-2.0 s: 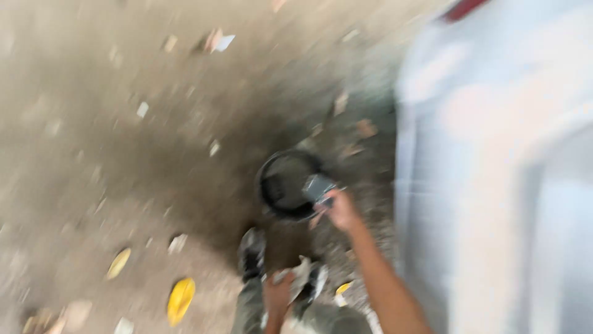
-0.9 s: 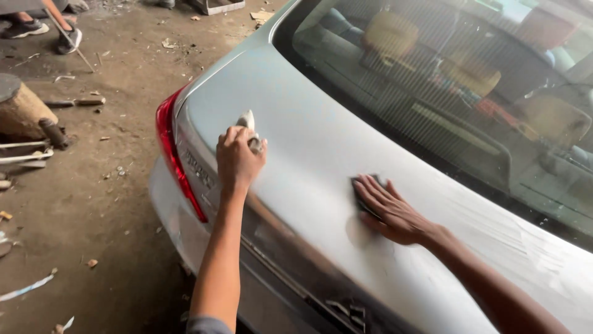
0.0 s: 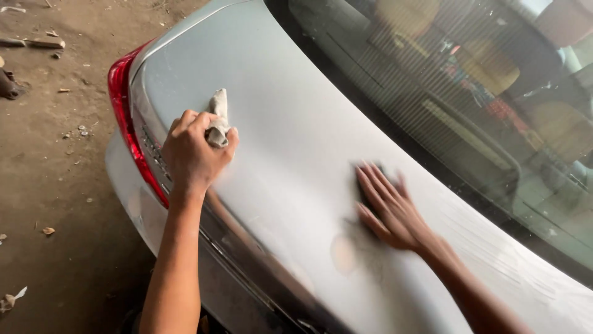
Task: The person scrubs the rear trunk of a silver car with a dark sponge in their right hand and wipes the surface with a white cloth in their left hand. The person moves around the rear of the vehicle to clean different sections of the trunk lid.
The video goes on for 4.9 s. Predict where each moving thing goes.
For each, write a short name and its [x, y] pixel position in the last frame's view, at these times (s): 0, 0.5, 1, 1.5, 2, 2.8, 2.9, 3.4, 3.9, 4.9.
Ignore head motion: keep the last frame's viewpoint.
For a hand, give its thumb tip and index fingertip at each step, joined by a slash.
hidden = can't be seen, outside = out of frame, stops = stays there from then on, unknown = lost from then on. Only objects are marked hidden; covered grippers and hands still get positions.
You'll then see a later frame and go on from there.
dark grey sanding pad: [369, 187] [383, 164] [395, 166] [350, 136] [329, 98] [362, 191] [335, 155] [317, 180] [310, 203] [265, 165]
white cloth: [218, 121] [221, 121] [224, 120] [224, 124] [225, 124] [212, 117] [213, 117] [210, 113] [212, 109] [341, 100]
left hand: [233, 132]/[217, 124] [232, 134]/[218, 128] [231, 134]/[219, 132] [231, 136]/[218, 135] [231, 133]/[218, 131] [218, 125]/[207, 124] [220, 126]/[208, 125] [215, 119]/[204, 116] [218, 115]/[208, 111] [315, 188]/[281, 152]
right hand: [360, 202]/[361, 165] [372, 176]/[383, 145] [386, 179]/[397, 150] [346, 157]/[359, 128] [322, 123]/[336, 93] [352, 209]/[353, 166] [330, 179]/[330, 140] [311, 197]/[306, 153] [308, 225]/[303, 178] [328, 125]/[333, 93]

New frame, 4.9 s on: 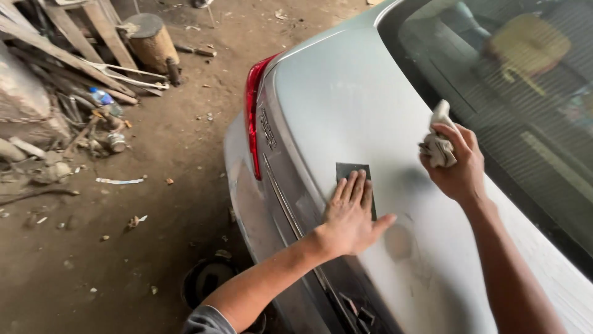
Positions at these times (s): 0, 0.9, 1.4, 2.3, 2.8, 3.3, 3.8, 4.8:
dark grey sanding pad: [353, 181] [341, 174] [326, 185] [317, 188] [304, 177] [282, 114] [295, 74] [307, 98]
white cloth: [439, 139] [441, 147] [438, 152] [443, 152] [444, 153] [449, 169] [465, 171] [459, 169]
left hand: [396, 212]/[369, 174] [373, 205]/[345, 157] [364, 221]/[335, 164] [356, 204]/[317, 162] [348, 198]/[310, 152] [323, 132]/[290, 102] [326, 95]/[299, 65] [345, 119]/[319, 81]
right hand: [421, 159]/[433, 131] [426, 170]/[439, 135] [425, 170]/[439, 137] [426, 172]/[439, 137] [430, 171]/[446, 140] [436, 183]/[450, 149] [443, 191]/[460, 156] [439, 189]/[458, 149]

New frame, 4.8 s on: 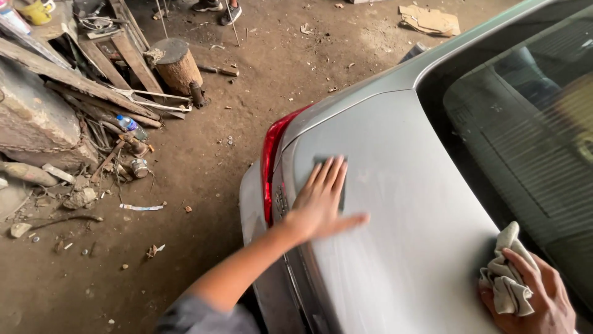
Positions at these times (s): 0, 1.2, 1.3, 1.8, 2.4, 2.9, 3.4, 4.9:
dark grey sanding pad: [330, 176] [371, 115] [371, 141] [394, 168] [399, 110] [395, 111] [375, 123] [380, 127]
white cloth: [508, 275] [496, 290] [497, 289] [495, 289] [506, 298] [506, 299] stops
left hand: [371, 207]/[343, 153] [405, 153]/[387, 107] [405, 178]/[389, 125] [418, 209]/[413, 149] [432, 143]/[415, 104] [424, 142]/[404, 101] [412, 144]/[397, 107] [406, 156]/[392, 104]
right hand: [481, 291]/[507, 251] [479, 313]/[502, 261] [478, 314]/[500, 262] [478, 326]/[498, 266] [480, 320]/[507, 271] [479, 320]/[508, 273] [482, 319]/[510, 271] [478, 327]/[507, 276]

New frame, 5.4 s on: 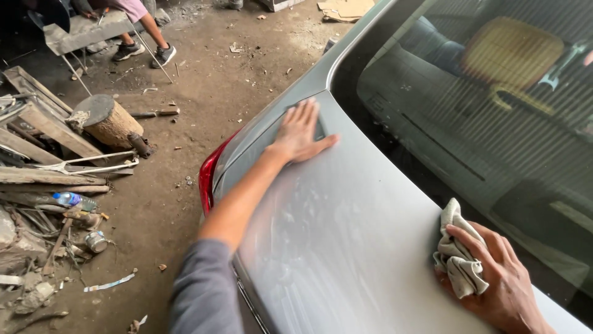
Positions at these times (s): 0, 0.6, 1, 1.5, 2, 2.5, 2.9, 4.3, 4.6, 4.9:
dark grey sanding pad: [309, 122] [334, 141] [329, 129] [309, 166] [312, 169] [279, 198] [266, 168] [249, 239] [236, 222] [281, 283]
white cloth: [459, 252] [459, 252] [463, 253] [460, 254] [448, 243] [351, 224] [352, 218] [348, 211] stops
left hand: [334, 140]/[310, 101] [360, 161]/[345, 123] [350, 147]/[332, 113] [330, 180]/[311, 143] [335, 181]/[318, 146] [301, 205]/[280, 166] [289, 186]/[263, 152] [275, 250]/[241, 211] [251, 233]/[236, 204] [297, 286]/[278, 241]
right hand: [444, 281]/[450, 227] [444, 277]/[452, 227] [442, 280]/[451, 229] [445, 272]/[453, 224] [439, 261]/[439, 218] [353, 242]/[338, 206] [352, 240]/[336, 203] [342, 227]/[335, 196] stops

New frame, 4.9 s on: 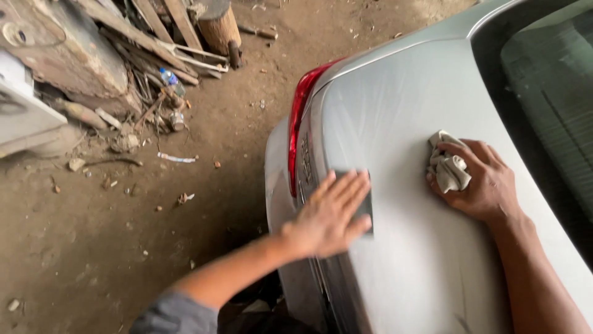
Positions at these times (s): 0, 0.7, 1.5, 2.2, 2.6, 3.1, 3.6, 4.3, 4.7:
dark grey sanding pad: [355, 197] [391, 95] [413, 198] [414, 236] [439, 162] [444, 140] [464, 118] [473, 195] [484, 120]
white cloth: [448, 164] [469, 152] [485, 145] [365, 106] [367, 109] [366, 115] stops
left hand: [371, 203]/[365, 163] [406, 112]/[397, 78] [434, 226]/[432, 177] [375, 133]/[367, 91] [375, 131]/[362, 102] [375, 136]/[358, 103] [377, 137]/[360, 106] stops
right hand: [432, 179]/[441, 146] [456, 160]/[470, 139] [464, 150]/[485, 130] [385, 262]/[419, 215] [398, 196]/[446, 154] [410, 184]/[445, 140] [419, 154]/[460, 113] [435, 240]/[469, 187] [441, 165]/[481, 122]

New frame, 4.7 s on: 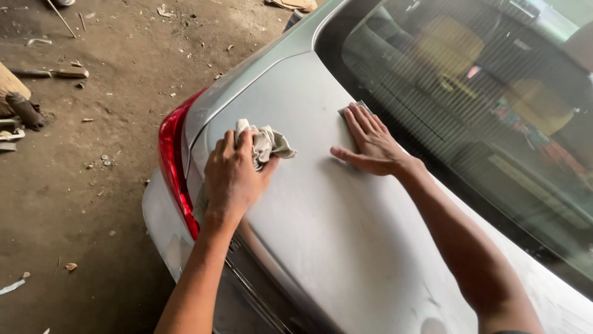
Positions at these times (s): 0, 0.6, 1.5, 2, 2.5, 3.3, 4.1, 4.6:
dark grey sanding pad: [356, 117] [357, 122] [435, 191] [505, 254] [418, 294] [311, 190] [285, 203] [239, 155]
white cloth: [265, 143] [265, 139] [274, 148] [272, 144] [266, 140] [269, 138] [197, 177] [199, 173]
left hand: [277, 159]/[252, 137] [275, 157]/[248, 133] [287, 164]/[258, 148] [285, 160]/[256, 142] [273, 156]/[252, 140] [281, 154]/[249, 126] [207, 177]/[197, 175] [218, 174]/[201, 184]
right hand: [340, 165]/[353, 119] [345, 168]/[367, 120] [406, 232]/[430, 180] [463, 283]/[486, 237] outside/[402, 263] [326, 253]/[308, 189] [286, 255]/[282, 181] [243, 191]/[243, 137]

